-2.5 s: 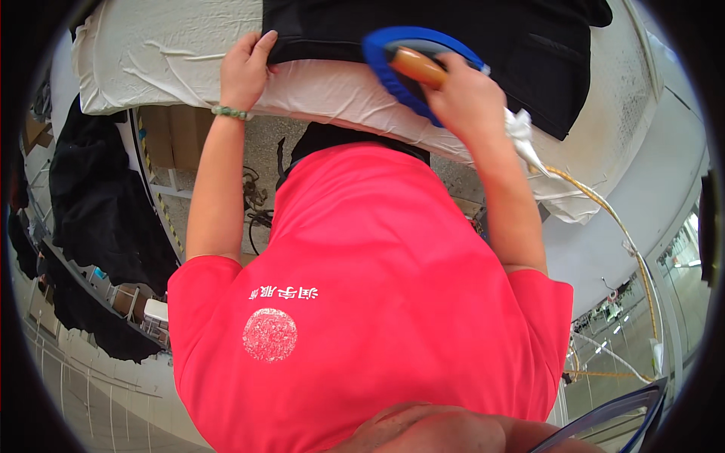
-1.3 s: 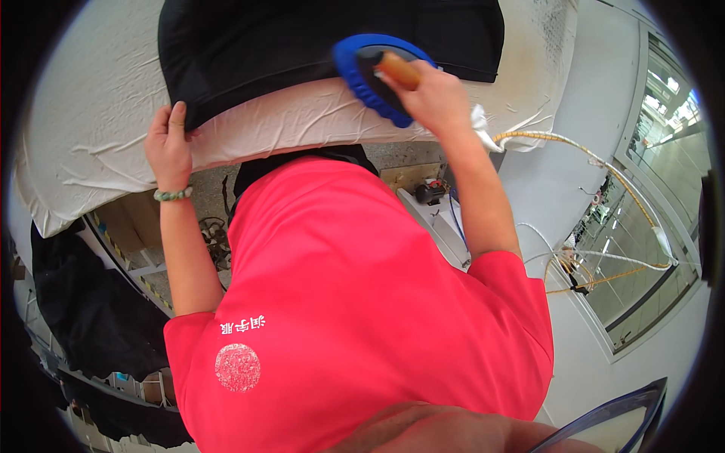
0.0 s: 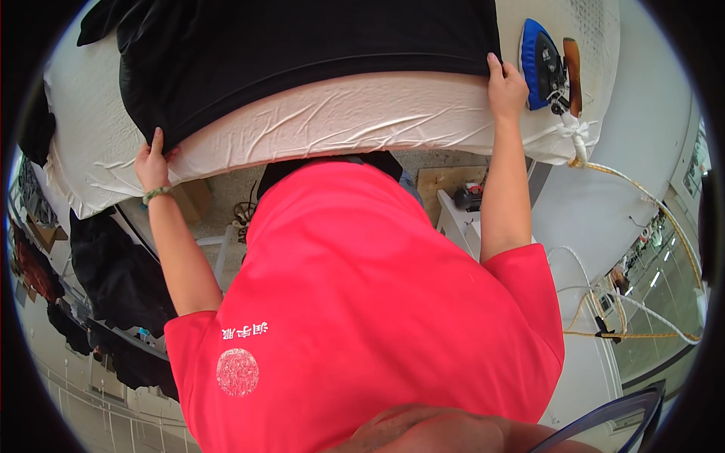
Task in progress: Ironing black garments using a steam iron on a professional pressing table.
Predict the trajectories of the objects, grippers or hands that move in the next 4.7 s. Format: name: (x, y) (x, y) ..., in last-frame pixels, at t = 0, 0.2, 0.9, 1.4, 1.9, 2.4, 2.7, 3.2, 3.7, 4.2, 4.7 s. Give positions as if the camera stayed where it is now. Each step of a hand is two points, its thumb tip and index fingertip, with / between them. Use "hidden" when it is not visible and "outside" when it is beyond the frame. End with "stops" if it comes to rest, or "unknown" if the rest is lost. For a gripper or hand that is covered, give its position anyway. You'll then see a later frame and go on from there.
blue steam iron with wooden handle: (548, 70) (548, 70) (548, 70) (548, 70) (548, 70) (548, 70) (548, 65) (301, 90) (395, 64) (553, 90) (553, 90)
black jacket with satin panel: (312, 40) (298, 42) (286, 46) (280, 51) (296, 27) (298, 33) (293, 35) (262, 43) (260, 41) (295, 22) (293, 26)
left hand: (156, 127)/(159, 134) (145, 109)/(157, 127) (147, 90)/(146, 124) (146, 102)/(146, 125) (144, 99)/(145, 121) (139, 107)/(140, 129) (146, 131)/(152, 128) (144, 132)/(152, 125) (150, 130)/(156, 125) (149, 126)/(158, 119) (147, 120)/(155, 124)
right hand: (489, 50)/(499, 69) (497, 32)/(505, 54) (505, 30)/(504, 46) (506, 27)/(510, 43) (492, 41)/(520, 34) (534, 62)/(570, 58) (556, 63)/(572, 69) (310, 86)/(326, 66) (403, 50)/(426, 50) (514, 53)/(525, 59) (485, 48)/(494, 66)

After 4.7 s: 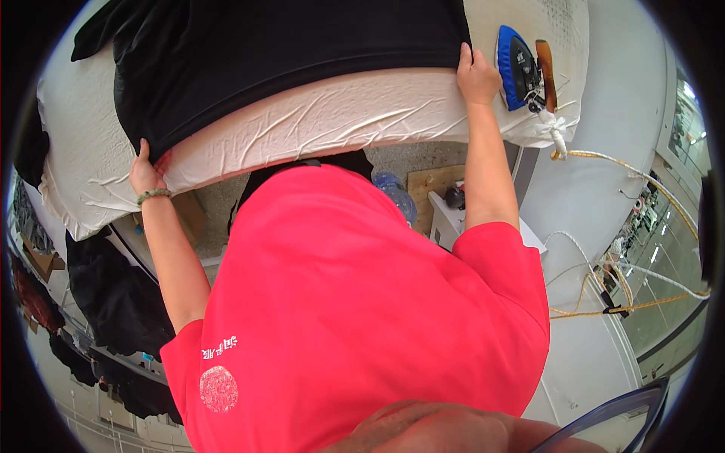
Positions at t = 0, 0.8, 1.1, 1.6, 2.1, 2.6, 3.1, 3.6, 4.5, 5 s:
blue steam iron with wooden handle: (524, 71) (524, 71) (524, 71) (524, 71) (523, 79) (498, 64) (411, 31) (519, 55) stops
black jacket with satin panel: (283, 43) (222, 32) (185, 51) (112, 178) (268, 63) (295, 87) (257, 110) (258, 101) (271, 70) (285, 55)
left hand: (144, 140)/(151, 144) (256, 218)/(266, 201) (46, 167)/(44, 145) unknown
right hand: (461, 51)/(471, 67) (235, 44)/outside outside unknown

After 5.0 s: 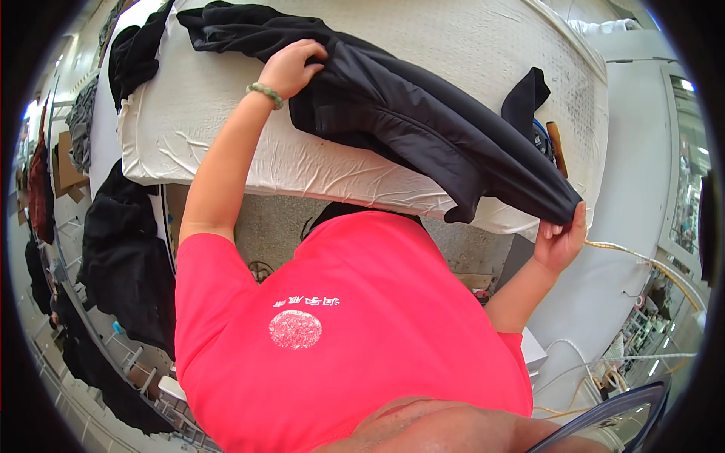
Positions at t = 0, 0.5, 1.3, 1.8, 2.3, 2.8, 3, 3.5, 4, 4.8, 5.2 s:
blue steam iron with wooden handle: (548, 147) (548, 147) (548, 147) (548, 147) (548, 147) (548, 147) (548, 147) (548, 147) (533, 146) (370, 128) (313, 165)
black jacket with satin panel: (408, 113) (415, 102) (414, 107) (417, 44) (391, 119) (386, 117) (399, 123) (386, 141) (382, 145) (320, 147) (349, 128)
left hand: (315, 59)/(323, 46) (308, 63)/(312, 52) (189, 3)/outside (170, 85)/(165, 78) (282, 168)/(278, 171) (278, 154)/(276, 167) (241, 166)/(247, 160) (262, 172)/(273, 165) (265, 156)/(277, 151) (239, 173)/(259, 151) (231, 175)/(249, 155)
right hand: (588, 201)/(570, 203) (621, 175)/(603, 183) (601, 60)/(593, 70) (574, 34)/(577, 62) (499, 133)/(494, 144) (497, 128)/(493, 129) (520, 139)/(518, 138) (542, 148)/(557, 137) (545, 132)/(550, 139) (405, 117)/(422, 109) (341, 158)/(357, 139)

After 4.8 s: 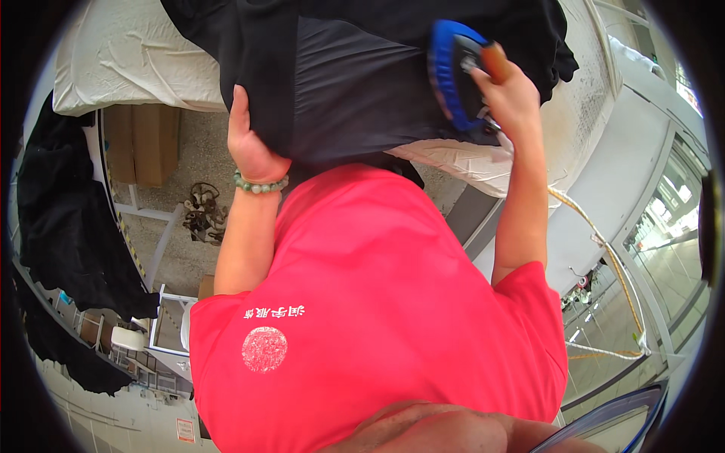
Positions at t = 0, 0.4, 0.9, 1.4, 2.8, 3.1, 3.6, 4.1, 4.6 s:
blue steam iron with wooden handle: (467, 79) (367, 100) (521, 109) (534, 126) (568, 156) stops
black jacket with satin panel: (368, 70) (400, 54) (395, 76) (403, 65) (593, 87) (492, 61) (426, 85) (484, 124) (415, 31)
left hand: (231, 88)/(266, 58) (216, 91)/(245, 61) (175, 86)/(212, 50) (248, 135)/(257, 119) unknown
right hand: (476, 70)/(488, 66) (401, 96)/(419, 75) (524, 109)/(534, 108) (539, 126)/(547, 118) (677, 122)/(664, 109) (588, 93)/(578, 110) (512, 110)/(499, 116) (563, 143)/(556, 140) (562, 97)/(551, 89)

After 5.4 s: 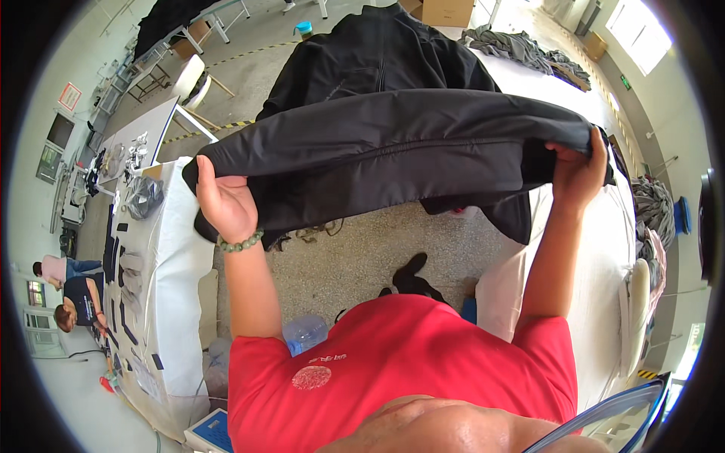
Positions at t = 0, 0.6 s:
black jacket with satin panel: (397, 153) (343, 57)
left hand: (188, 165)/(215, 148) (191, 65)/(211, 47)
right hand: (595, 134)/(578, 121) (530, 78)/(540, 64)

